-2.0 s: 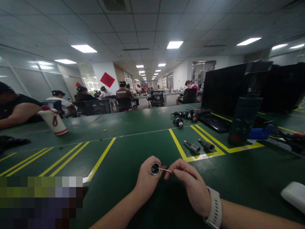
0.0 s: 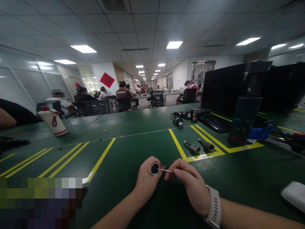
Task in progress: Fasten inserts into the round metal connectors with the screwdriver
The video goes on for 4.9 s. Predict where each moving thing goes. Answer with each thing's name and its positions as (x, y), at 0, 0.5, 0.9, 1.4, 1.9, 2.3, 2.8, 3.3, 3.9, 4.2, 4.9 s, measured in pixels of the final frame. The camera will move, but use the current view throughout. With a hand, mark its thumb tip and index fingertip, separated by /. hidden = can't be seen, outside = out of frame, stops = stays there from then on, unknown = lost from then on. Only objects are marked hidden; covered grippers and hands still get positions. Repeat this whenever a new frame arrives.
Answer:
right hand: (174, 170)/(171, 174) (174, 170)/(171, 177) (176, 173)/(173, 180) (175, 172)/(173, 179) (175, 171)/(172, 177) (176, 168)/(174, 172) (175, 170)/(173, 174) (176, 168)/(173, 173) (176, 169)/(175, 173) (176, 168)/(175, 173) (175, 170)/(173, 175)

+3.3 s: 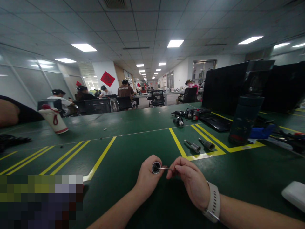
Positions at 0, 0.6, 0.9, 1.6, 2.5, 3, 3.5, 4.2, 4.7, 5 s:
purple-handled screwdriver: (175, 169) (175, 170) (176, 169) (176, 171) (179, 178) (177, 172) stops
right hand: (176, 167)/(173, 171) (176, 168)/(175, 171) (176, 167)/(176, 171) (176, 169)/(173, 174) (175, 174)/(175, 184) (177, 168)/(175, 174) (177, 168)/(176, 176) (176, 170)/(175, 178) (174, 170)/(172, 177) (175, 168)/(173, 175)

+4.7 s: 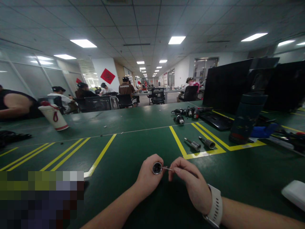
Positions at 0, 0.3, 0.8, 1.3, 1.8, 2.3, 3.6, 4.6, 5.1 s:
purple-handled screwdriver: (177, 171) (177, 170) (178, 172) (179, 177) (179, 177) (178, 176) (177, 175) (175, 169) (179, 176)
right hand: (174, 168)/(172, 174) (175, 166)/(173, 173) (175, 168)/(173, 176) (175, 173)/(173, 183) (175, 173)/(174, 183) (174, 172)/(172, 183) (173, 173)/(169, 183) (175, 166)/(173, 173) (176, 172)/(174, 182)

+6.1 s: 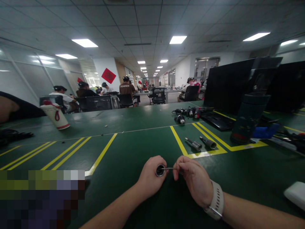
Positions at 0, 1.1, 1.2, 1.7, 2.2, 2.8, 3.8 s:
round metal connector: (160, 170) (159, 168) (158, 168) (157, 166) (164, 173) (201, 160) (201, 160)
purple-handled screwdriver: (179, 169) (179, 168) (179, 168) (180, 167) (184, 163) (181, 157) hidden
left hand: (166, 170)/(165, 173) (168, 170)/(164, 169) (167, 170)/(164, 170) (168, 168)/(163, 168) (170, 172)/(170, 173) (194, 219)/(191, 220) outside
right hand: (180, 165)/(179, 170) (179, 164)/(179, 169) (179, 163)/(180, 168) (181, 160)/(182, 167) (185, 152)/(190, 161) (173, 154)/(173, 152) (184, 153)/(183, 147)

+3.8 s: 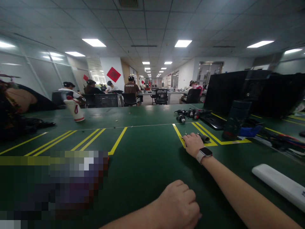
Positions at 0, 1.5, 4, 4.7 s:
round metal connector: hidden (192, 136) (166, 173) hidden
left hand: (200, 217)/(191, 212) (189, 192)/(192, 193) (199, 217)/(206, 207) (165, 210)/(174, 205)
right hand: (183, 143)/(182, 138) (192, 134)/(192, 132) (182, 145)/(181, 140) (189, 221)/(194, 225)

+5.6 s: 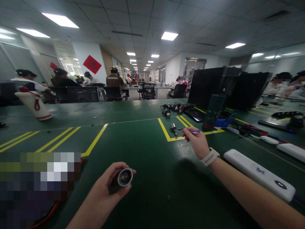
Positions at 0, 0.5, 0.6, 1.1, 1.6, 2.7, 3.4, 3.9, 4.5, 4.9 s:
round metal connector: (125, 177) (125, 183) (126, 183) (133, 180) (138, 186) (135, 190) (132, 194) (132, 197) stops
purple-handled screwdriver: (189, 131) (175, 144) (174, 151) (161, 179) (166, 177) (168, 184) (155, 213) (151, 218) (150, 220) (149, 222)
left hand: (130, 182)/(129, 171) (133, 187)/(133, 173) (133, 188)/(134, 173) (133, 185)/(139, 170) (135, 197)/(149, 185) (138, 188)/(141, 177) (137, 196)/(137, 187) (137, 198)/(137, 193) stops
right hand: (183, 129)/(179, 131) (171, 147)/(170, 144) (172, 152)/(170, 152) (165, 194)/(155, 187) (162, 181)/(153, 175) (161, 187)/(162, 189) (153, 224)/outside outside outside outside

